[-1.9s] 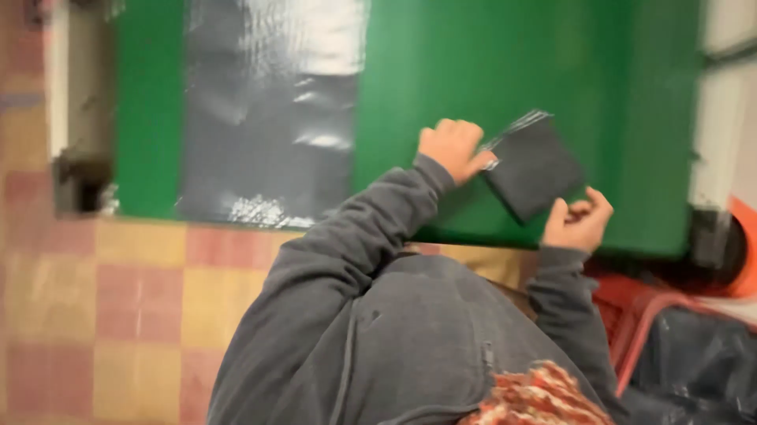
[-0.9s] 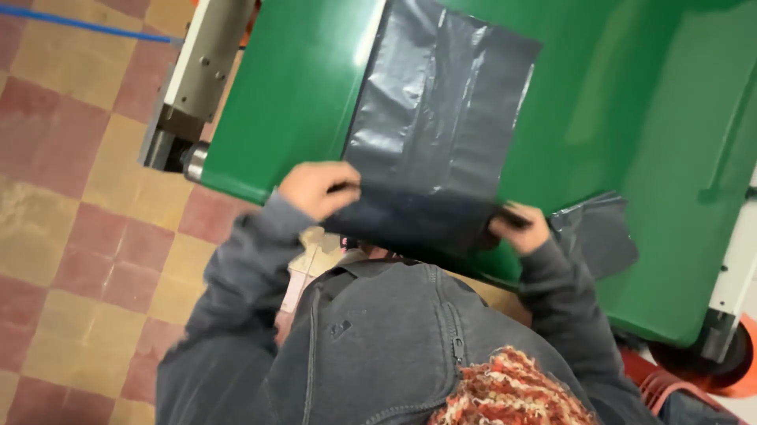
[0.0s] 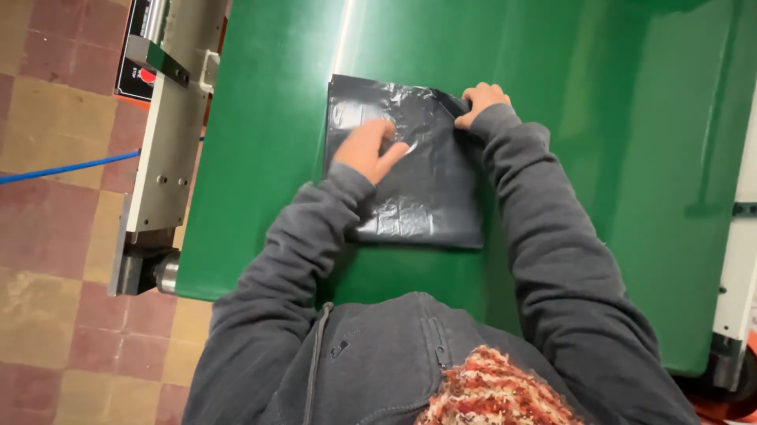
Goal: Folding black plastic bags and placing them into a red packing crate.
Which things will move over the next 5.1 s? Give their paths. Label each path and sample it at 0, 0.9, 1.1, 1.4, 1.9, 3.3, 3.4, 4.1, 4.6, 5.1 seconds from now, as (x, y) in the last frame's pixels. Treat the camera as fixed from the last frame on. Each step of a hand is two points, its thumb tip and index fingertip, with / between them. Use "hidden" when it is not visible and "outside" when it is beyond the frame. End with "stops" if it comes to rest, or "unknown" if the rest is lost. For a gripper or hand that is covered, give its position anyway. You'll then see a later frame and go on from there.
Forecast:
black plastic bag: (593, 267) (593, 267) (593, 267) (593, 267) (593, 267) outside outside outside hidden hidden
black plastic bag: (406, 165) (388, 205) (405, 212) (417, 208) (508, 242) outside outside outside hidden hidden
left hand: (396, 144)/(382, 123) (340, 247)/(337, 229) (366, 268)/(371, 260) (384, 180)/(378, 203) (496, 249)/(479, 235) outside outside (584, 377)/(597, 369) (558, 356)/(558, 344) (533, 342)/(550, 313)
right hand: (457, 122)/(466, 100) (429, 252)/(418, 230) (392, 278)/(379, 262) (434, 240)/(429, 229) (531, 249)/(546, 241) outside outside outside (649, 411)/(651, 391) (642, 285)/(674, 281)

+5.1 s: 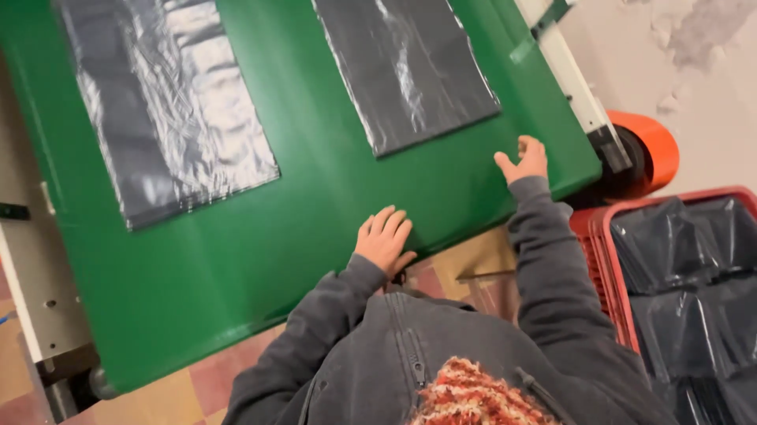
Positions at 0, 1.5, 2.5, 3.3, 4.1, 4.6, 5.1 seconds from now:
black plastic bag: (405, 61) (342, 100) (351, 147) (407, 168) (385, 144) stops
black plastic bag: (172, 97) (172, 97) (172, 97) (172, 97) (172, 97) outside (62, 203)
left hand: (411, 259)/(407, 224) (279, 83)/(268, 83) (300, 170)/(288, 157) (378, 169)/(371, 170) (247, 310)/(203, 273) (223, 303)/(210, 290) (93, 212)/(89, 205)
right hand: (494, 159)/(516, 141) (388, 48)/(404, 29) (426, 156)/(413, 150) (430, 188)/(421, 183) (254, 248)/(235, 228) (245, 278)/(223, 272) (273, 156)/(265, 139)

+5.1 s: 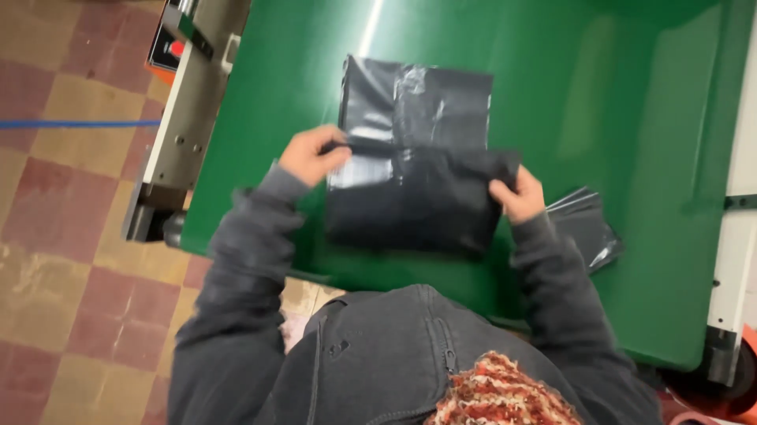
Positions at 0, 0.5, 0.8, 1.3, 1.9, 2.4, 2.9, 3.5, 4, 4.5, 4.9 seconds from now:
black plastic bag: (584, 229) (584, 229) (584, 229) (584, 229) (584, 229) (584, 229) (585, 209) (563, 221) outside outside outside
black plastic bag: (414, 159) (412, 152) (415, 150) (409, 156) (423, 188) (455, 195) (593, 214) (585, 222) outside outside outside
left hand: (348, 156)/(345, 148) (362, 77)/(348, 64) (402, 123)/(409, 135) (321, 108)/(357, 120) (383, 241)/(381, 235) (438, 177)/(420, 166) (568, 194)/(553, 180) (561, 199)/(556, 186) (647, 319)/(676, 292) (594, 298)/(616, 280) (579, 289)/(593, 273)
right hand: (491, 187)/(493, 170) (455, 99)/(466, 72) (457, 112)/(462, 98) (463, 181)/(456, 171) (408, 244)/(400, 212) (461, 220)/(457, 207) (604, 220)/(632, 215) (581, 215)/(633, 188) outside outside outside

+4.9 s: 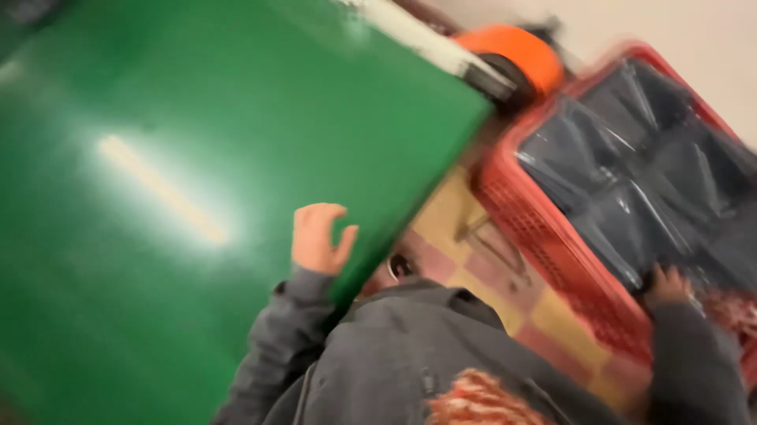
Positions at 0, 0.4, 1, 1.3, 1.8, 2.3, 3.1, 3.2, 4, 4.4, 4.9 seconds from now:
black plastic bag: hidden (158, 21) (158, 21) (272, 138) (219, 214) (301, 167) (290, 198) (297, 199) (356, 177) (356, 183) (288, 210)
left hand: (348, 228)/(338, 212) (334, 239)/(319, 224) (352, 254)/(330, 214) (359, 268)/(341, 230) (253, 270)/(257, 262) (212, 146)/(206, 150) (211, 223)/(258, 200) (235, 227)/(252, 211) (323, 173)/(323, 189) (318, 192)/(302, 189) (187, 370)/(140, 350)
right hand: (639, 285)/(646, 259) (636, 191)/(641, 170) (417, 133)/(443, 105) (441, 158)/(467, 138) (449, 142)/(435, 151) (316, 80)/(315, 42) (379, 173)/(364, 171) (387, 178)/(371, 176) (392, 200)/(387, 196) (382, 180)/(401, 166) (187, 320)/(167, 296)

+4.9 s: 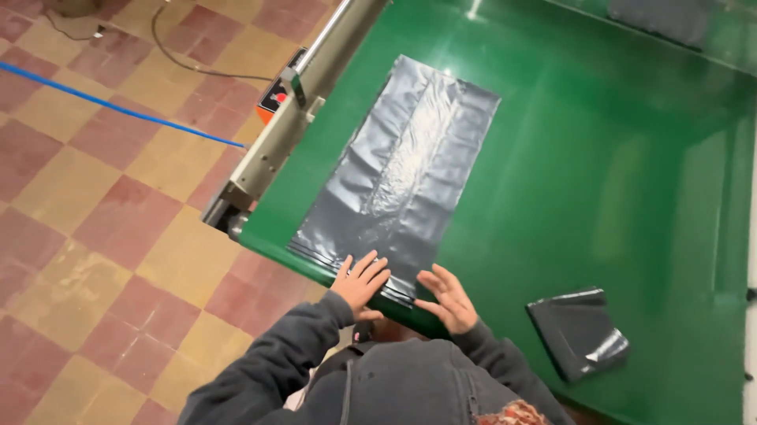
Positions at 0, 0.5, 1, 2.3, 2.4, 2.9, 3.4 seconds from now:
black plastic bag: (400, 179) (410, 187) (436, 201) (426, 212) (429, 210) (435, 205) (445, 239)
left hand: (385, 316)/(389, 271) (379, 298)/(378, 279) (386, 170)/(382, 163) (406, 159)/(402, 166) (388, 154)/(404, 179) (389, 204)/(391, 178) (433, 218)/(426, 236)
right hand: (446, 297)/(439, 267) (417, 294)/(412, 277) (500, 224)/(504, 219) (476, 186)/(480, 182) (477, 198)/(481, 194) (461, 245)/(464, 231) (438, 277)/(435, 268)

